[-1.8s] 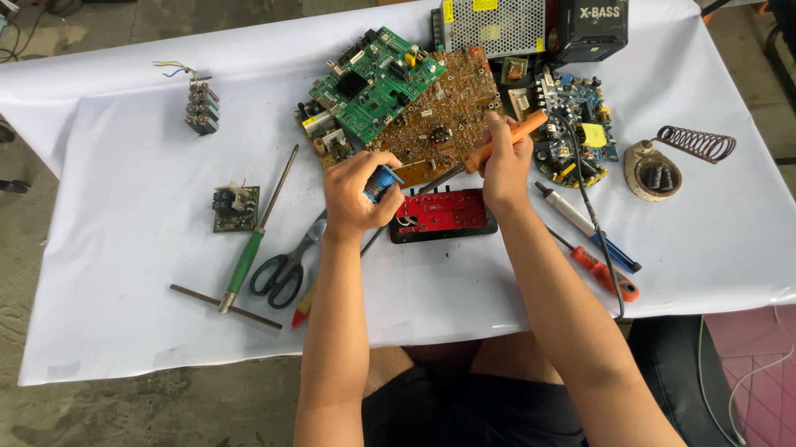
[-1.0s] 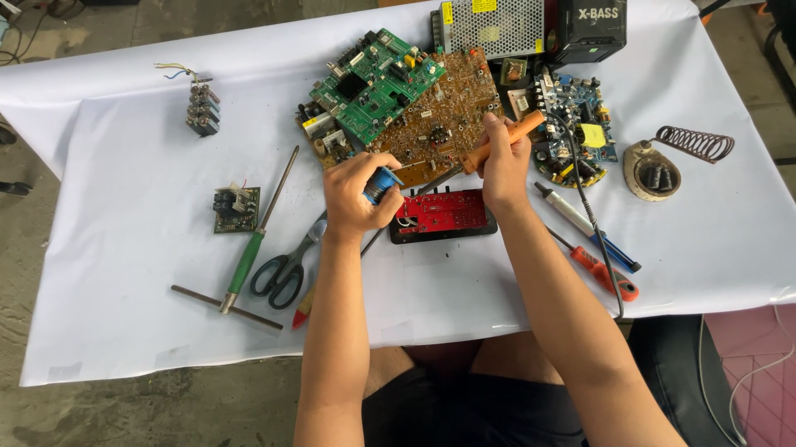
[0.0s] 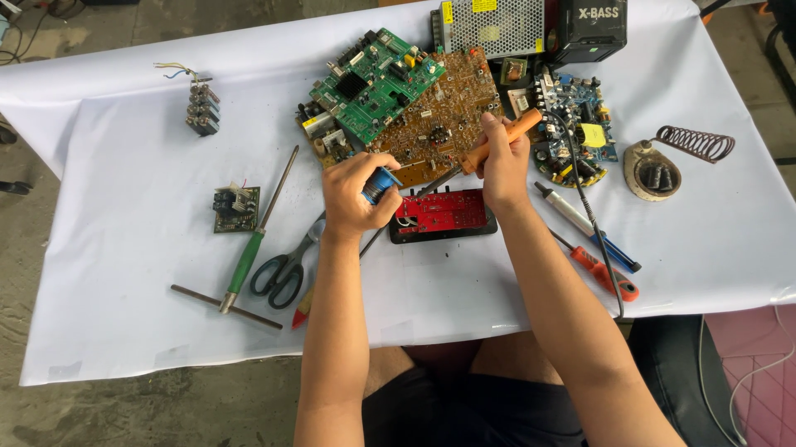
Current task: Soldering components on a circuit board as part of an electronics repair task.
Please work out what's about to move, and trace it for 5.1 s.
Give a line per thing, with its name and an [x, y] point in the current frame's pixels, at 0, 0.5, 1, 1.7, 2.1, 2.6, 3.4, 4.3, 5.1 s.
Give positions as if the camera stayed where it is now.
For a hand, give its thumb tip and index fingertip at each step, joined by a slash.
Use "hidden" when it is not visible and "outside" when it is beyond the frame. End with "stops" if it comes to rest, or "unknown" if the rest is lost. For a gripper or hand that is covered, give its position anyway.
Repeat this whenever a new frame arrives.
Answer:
blue solder wire spool: [379, 185] [380, 185] [381, 186] [395, 191] stops
left hand: [394, 185]/[399, 171] [395, 186]/[400, 171] [395, 185]/[400, 172] [411, 194]/[416, 178] stops

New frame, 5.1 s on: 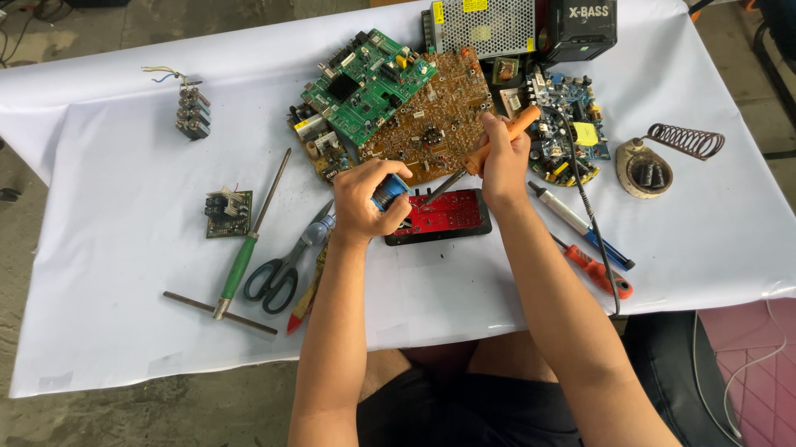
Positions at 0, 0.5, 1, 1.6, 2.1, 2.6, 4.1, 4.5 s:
orange-handled soldering iron: [481, 158] [481, 157] [519, 148] stops
blue solder wire spool: [389, 192] [390, 192] [404, 190] [420, 198] stops
left hand: [406, 194]/[411, 179] [407, 194]/[412, 178] [424, 191]/[426, 171] [440, 194]/[438, 183] stops
right hand: [488, 115]/[486, 143] [488, 113]/[484, 143] [529, 106]/[521, 138] [523, 107]/[520, 138] [519, 109]/[517, 137] [520, 109]/[519, 138] stops

